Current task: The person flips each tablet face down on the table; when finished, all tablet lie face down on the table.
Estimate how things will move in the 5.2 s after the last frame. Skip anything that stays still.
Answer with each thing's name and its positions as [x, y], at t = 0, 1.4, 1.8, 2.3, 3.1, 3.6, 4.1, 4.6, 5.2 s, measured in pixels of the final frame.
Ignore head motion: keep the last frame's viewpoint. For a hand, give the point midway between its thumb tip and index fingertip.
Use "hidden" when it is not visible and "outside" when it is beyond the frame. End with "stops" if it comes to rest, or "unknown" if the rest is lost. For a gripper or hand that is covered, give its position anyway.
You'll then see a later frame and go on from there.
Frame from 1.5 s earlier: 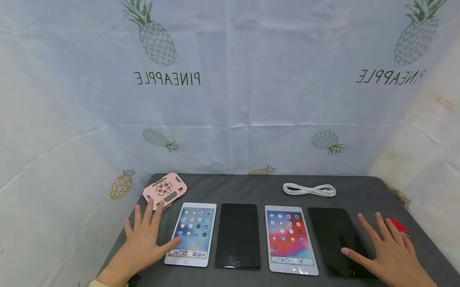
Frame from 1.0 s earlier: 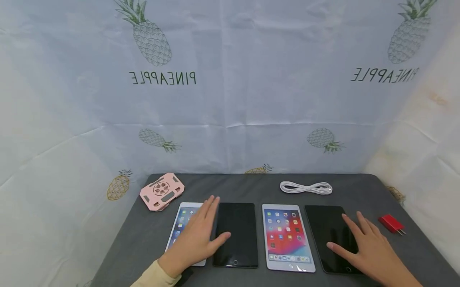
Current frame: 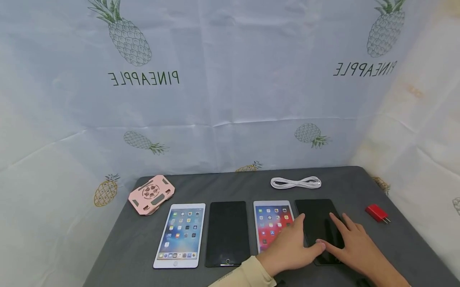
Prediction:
large gray tablet with black screen: [323, 231] [323, 231] [324, 231] [325, 228] [327, 228] [328, 230] [330, 229] [332, 230] [336, 224]
left hand: [317, 232] [327, 233] [327, 229] [325, 224] [323, 220] [323, 219] [324, 218] [325, 216] [331, 216]
right hand: [329, 230] [329, 230] [325, 230] [326, 227] [325, 227] [316, 230] [316, 230] [321, 226] [339, 219]

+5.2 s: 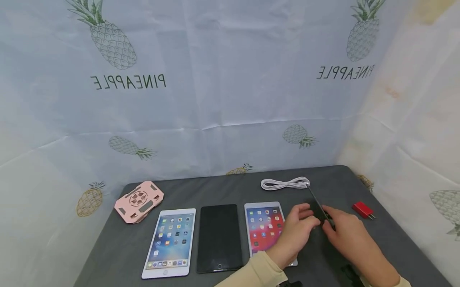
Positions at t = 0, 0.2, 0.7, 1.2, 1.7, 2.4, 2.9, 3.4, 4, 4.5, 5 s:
large gray tablet with black screen: [325, 222] [330, 218] [339, 219] [347, 219] [341, 221] [329, 221] [323, 223] [319, 226] [315, 228] stops
left hand: [319, 214] [320, 217] [322, 221] [322, 226] [317, 226] [313, 225] [311, 223] [312, 224] [314, 229] unknown
right hand: [327, 217] [334, 212] [347, 210] [361, 209] [357, 210] [347, 211] [342, 216] [337, 225] [336, 226] [335, 228] [321, 222]

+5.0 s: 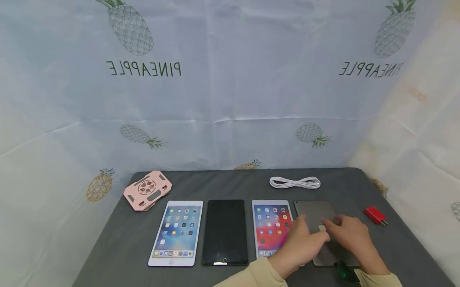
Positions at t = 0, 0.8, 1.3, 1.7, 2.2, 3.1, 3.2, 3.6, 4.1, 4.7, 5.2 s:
right hand: [331, 224] [283, 221] [282, 222] [282, 222] [283, 221] [282, 221] [281, 221] [280, 222] [274, 219] [269, 220] [263, 225]

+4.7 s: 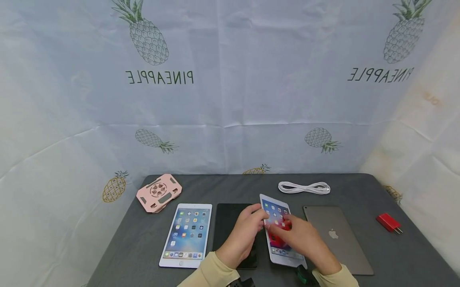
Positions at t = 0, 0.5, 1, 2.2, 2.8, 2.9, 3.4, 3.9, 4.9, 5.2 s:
white tablet with gold back: [282, 230] [283, 229] [285, 228] [298, 224] [291, 229] [292, 230] [289, 235] [287, 234] stops
left hand: [266, 211] [268, 211] [270, 213] [271, 222] [272, 232] stops
right hand: [277, 224] [272, 229] [275, 227] [311, 213] [306, 221] [307, 222] [305, 231] [302, 231] [300, 232] [299, 236]

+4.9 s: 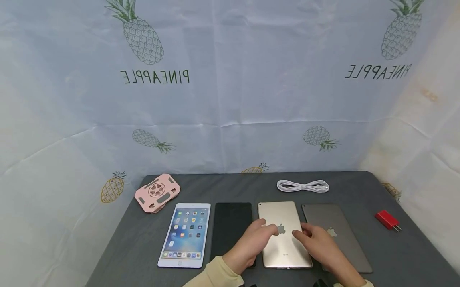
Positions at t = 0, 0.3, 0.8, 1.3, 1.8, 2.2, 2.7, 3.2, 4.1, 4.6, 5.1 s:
small gray tablet with black screen: [233, 234] [233, 234] [233, 234] [233, 234] [233, 234] [233, 234] [233, 234] [233, 235] [233, 232] [236, 228] [240, 226]
left hand: [273, 229] [273, 229] [273, 229] [266, 225] [216, 217] [218, 221] [223, 225] [221, 222] [216, 216] [218, 212] [224, 212]
right hand: [299, 231] [297, 235] [300, 243] [289, 231] [246, 221] [242, 226] [240, 229] [239, 227] [240, 225] [239, 222] [240, 218]

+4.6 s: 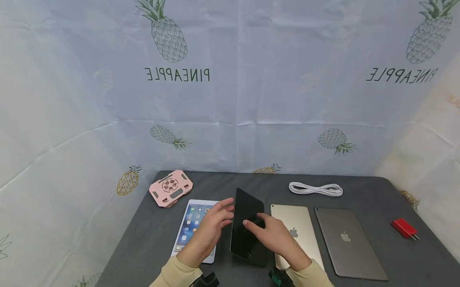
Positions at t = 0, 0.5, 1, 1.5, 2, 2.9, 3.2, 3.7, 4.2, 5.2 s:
small gray tablet with black screen: [248, 226] [253, 225] [256, 225] [260, 224] [265, 224] [274, 226] [263, 225] [255, 225] [249, 229] [245, 230]
left hand: [232, 209] [238, 209] [241, 210] [249, 209] [259, 209] [243, 217] [237, 219] [237, 224] [230, 223] [233, 224]
right hand: [252, 220] [253, 216] [253, 215] [256, 213] [262, 212] [281, 215] [272, 215] [267, 216] [263, 229] [262, 231]

